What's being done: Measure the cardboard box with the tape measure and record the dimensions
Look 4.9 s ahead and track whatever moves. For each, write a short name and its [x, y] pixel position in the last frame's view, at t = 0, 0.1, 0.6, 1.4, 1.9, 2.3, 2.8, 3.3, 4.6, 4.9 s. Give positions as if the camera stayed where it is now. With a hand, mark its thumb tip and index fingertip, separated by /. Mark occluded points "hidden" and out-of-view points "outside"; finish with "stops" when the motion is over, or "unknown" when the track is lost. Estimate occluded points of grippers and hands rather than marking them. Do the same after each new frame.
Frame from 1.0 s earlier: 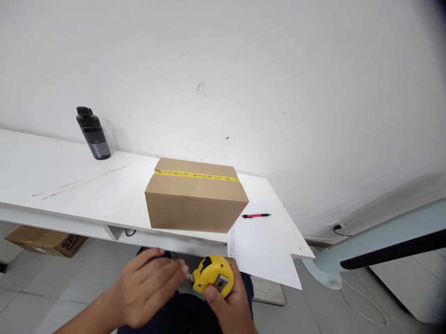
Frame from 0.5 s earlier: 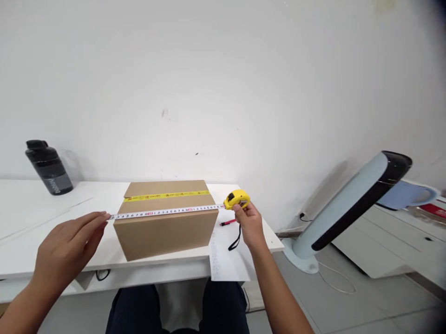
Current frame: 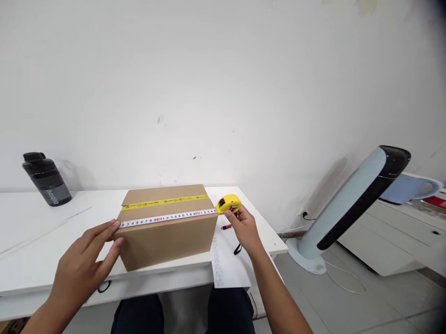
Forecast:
yellow tape measure: [229, 204] [228, 202] [229, 203] [231, 253] [212, 274] [241, 246] [230, 205] [230, 228] [215, 219] [219, 214]
left hand: [115, 236]/[117, 222] [117, 235]/[119, 222] [117, 235]/[120, 222] [143, 278]/[148, 280] [193, 297]/[190, 294] [199, 251]/[203, 234] [203, 182]/[206, 183] [194, 190]/[204, 191] [204, 195]/[208, 195] [207, 195]/[214, 191]
right hand: [225, 209]/[224, 206] [225, 209]/[224, 207] [225, 209]/[224, 208] [222, 265]/[227, 248] [205, 290]/[208, 272] [227, 253]/[233, 245] [220, 209]/[227, 197] [221, 226]/[230, 214] [206, 218]/[218, 207] [206, 214]/[219, 203]

